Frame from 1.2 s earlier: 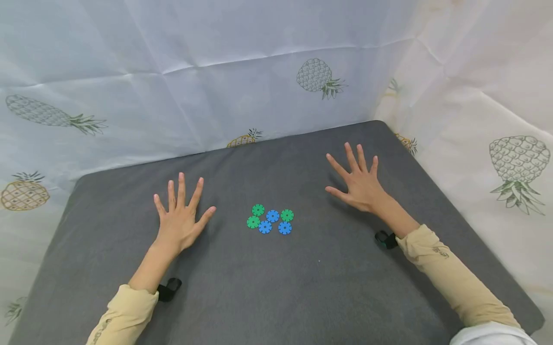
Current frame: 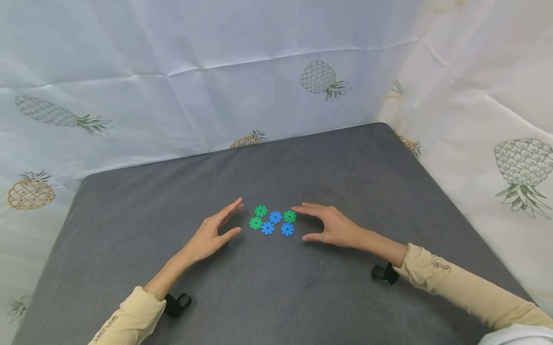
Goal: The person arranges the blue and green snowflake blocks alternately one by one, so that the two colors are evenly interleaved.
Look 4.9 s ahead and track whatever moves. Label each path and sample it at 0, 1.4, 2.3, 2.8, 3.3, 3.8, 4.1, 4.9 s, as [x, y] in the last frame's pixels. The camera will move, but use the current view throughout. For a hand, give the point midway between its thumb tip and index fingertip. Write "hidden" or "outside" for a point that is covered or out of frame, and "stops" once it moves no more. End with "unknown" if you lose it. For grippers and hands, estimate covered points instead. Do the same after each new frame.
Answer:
green snowflake block: [256, 223] [257, 224] [254, 226] [251, 226] [250, 223] [247, 221] [246, 224] [244, 217]
left hand: [238, 217] [257, 227] [256, 231] [254, 230] [252, 228] [249, 224] [249, 228] [246, 222]
right hand: [298, 227] [292, 235] stops

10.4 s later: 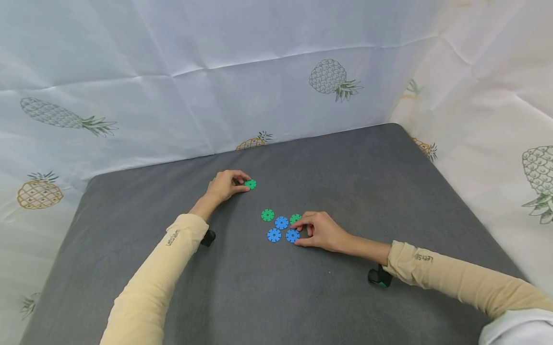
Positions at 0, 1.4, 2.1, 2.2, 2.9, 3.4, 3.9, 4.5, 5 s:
blue snowflake block: [293, 236] [303, 209] [295, 192] [293, 191] [282, 181] [274, 175] [271, 177] [263, 180] [261, 181]
right hand: [292, 239] [306, 213] [297, 193] [296, 192] [284, 183] [276, 175] [271, 176] [264, 179] [261, 180]

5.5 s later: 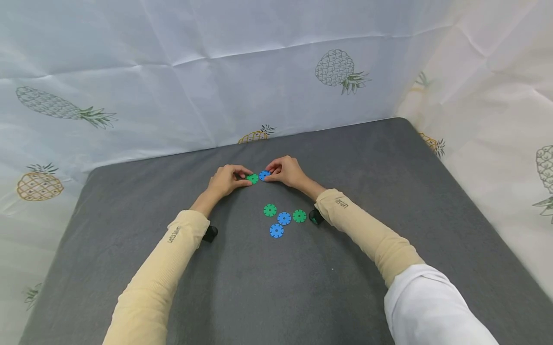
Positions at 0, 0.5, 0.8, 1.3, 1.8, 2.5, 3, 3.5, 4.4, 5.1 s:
right hand: [264, 175] [263, 175] [264, 174] [270, 177] [279, 190] [292, 208] [297, 214] [297, 213] [297, 218] [295, 214]

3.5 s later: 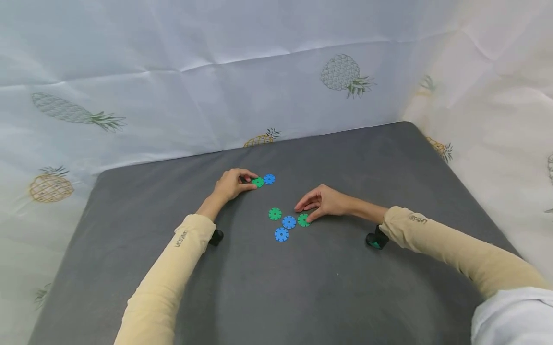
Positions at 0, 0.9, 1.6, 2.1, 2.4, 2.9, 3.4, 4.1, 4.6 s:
green snowflake block: [304, 220] [303, 220] [301, 215] [304, 200] [301, 195] [296, 187] [291, 181] [285, 172] [280, 172]
right hand: [302, 217] [302, 222] [300, 218] [303, 202] [301, 196] [296, 187] [290, 181] [284, 173] [280, 172]

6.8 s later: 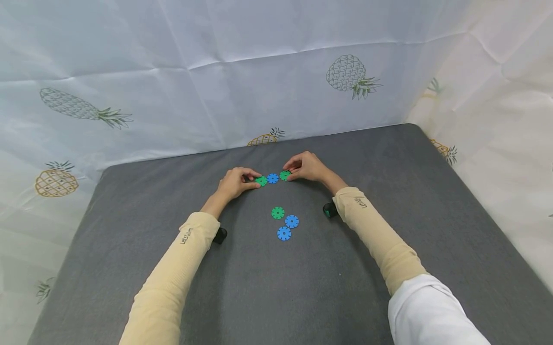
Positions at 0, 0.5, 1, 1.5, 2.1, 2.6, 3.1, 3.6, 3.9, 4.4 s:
right hand: [285, 174] [285, 175] [284, 175] [284, 174] [289, 171] [293, 180] [295, 192] [294, 206] [295, 213] [292, 220]

